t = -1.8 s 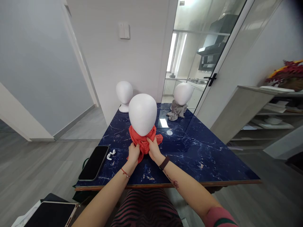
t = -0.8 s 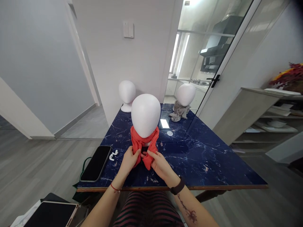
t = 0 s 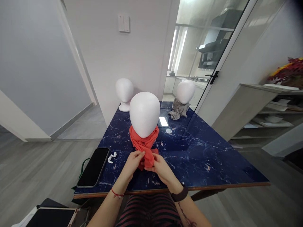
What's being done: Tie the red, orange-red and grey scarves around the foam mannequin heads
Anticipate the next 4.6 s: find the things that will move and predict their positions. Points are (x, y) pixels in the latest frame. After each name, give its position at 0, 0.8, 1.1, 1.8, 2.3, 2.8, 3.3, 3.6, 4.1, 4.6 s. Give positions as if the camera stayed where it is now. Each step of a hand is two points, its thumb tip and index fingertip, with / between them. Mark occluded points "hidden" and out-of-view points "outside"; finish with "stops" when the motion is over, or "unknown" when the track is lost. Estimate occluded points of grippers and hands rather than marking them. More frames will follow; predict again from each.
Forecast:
left hand: (147, 152)/(146, 160) (139, 153)/(147, 146) (141, 152)/(145, 148) (146, 154)/(147, 144) (144, 148)/(146, 144) (142, 147)/(145, 149) (141, 149)/(145, 146) (146, 151)/(147, 142) (137, 148)/(140, 142) (130, 151)/(133, 148)
right hand: (145, 157)/(143, 156) (148, 162)/(143, 162) (151, 155)/(149, 156) (149, 146)/(148, 147) (150, 148)/(149, 145) (150, 149)/(150, 146) (147, 148)/(146, 143) (150, 146)/(148, 145) (155, 140)/(153, 143) (159, 134)/(156, 137)

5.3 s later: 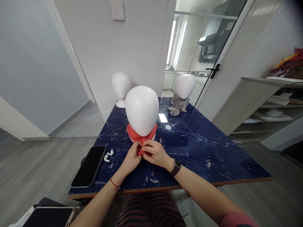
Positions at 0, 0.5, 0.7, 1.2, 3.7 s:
orange-red scarf: (142, 139) (142, 140) (144, 142) (144, 143) (164, 127)
white foam mannequin head: (142, 111) (142, 111) (142, 111) (142, 111) (161, 95)
left hand: (142, 153)/(144, 148) (137, 148)/(140, 148) (132, 148)/(135, 149) (133, 144)/(136, 139) (168, 131)/(159, 127)
right hand: (144, 153)/(140, 154) (144, 155)/(143, 154) (159, 140)/(153, 142) (150, 140)/(150, 138) (174, 126)/(180, 120)

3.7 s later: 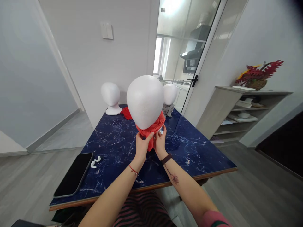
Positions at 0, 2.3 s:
orange-red scarf: (151, 132) (180, 120)
white foam mannequin head: (145, 103) (182, 103)
left hand: (152, 135)/(144, 131) (150, 148)/(154, 146)
right hand: (157, 130)/(163, 125) (195, 122)/(196, 122)

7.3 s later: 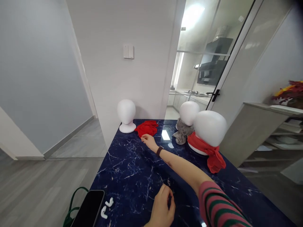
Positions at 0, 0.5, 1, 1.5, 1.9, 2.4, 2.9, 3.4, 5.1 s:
white foam mannequin head: (126, 114) (126, 114) (133, 108) (190, 143) (177, 149) (171, 150) (170, 150) (177, 154) (177, 154)
red scarf: (147, 129) (147, 129) (147, 129) (147, 129) (147, 129) (146, 128) (146, 137) (147, 155) (149, 125)
left hand: (171, 197)/(174, 200) (161, 172)/(160, 166) (164, 182)/(166, 185) (162, 182)/(162, 185) (154, 174)/(155, 175) (148, 141)/(147, 134) unknown
right hand: (140, 138)/(141, 138) (125, 127)/(132, 119) (126, 125)/(130, 121) (176, 165)/(178, 154) (170, 173)/(174, 160) (169, 174)/(174, 159) (179, 179)/(184, 160) (151, 202)/(162, 170) (161, 82)/(162, 90)

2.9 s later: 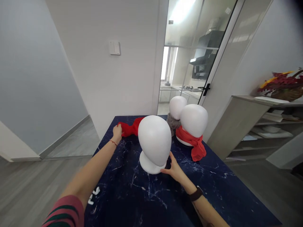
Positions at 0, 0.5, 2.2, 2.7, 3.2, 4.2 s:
red scarf: (133, 132) (128, 148) (133, 120) (153, 115) (134, 132) (152, 108)
right hand: (161, 169)/(168, 151) (128, 188)/(141, 160) (138, 78)/(141, 86) (187, 83)/(183, 92) (159, 113)/(159, 115) (180, 99)/(181, 102)

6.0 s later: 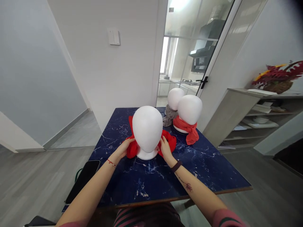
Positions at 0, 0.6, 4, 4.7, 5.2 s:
red scarf: (133, 145) (126, 148) (174, 147) (141, 156) (146, 157)
left hand: (137, 141)/(137, 140) (128, 135)/(130, 135) (145, 157)/(145, 152) (138, 153)/(143, 152) (142, 154)/(144, 156)

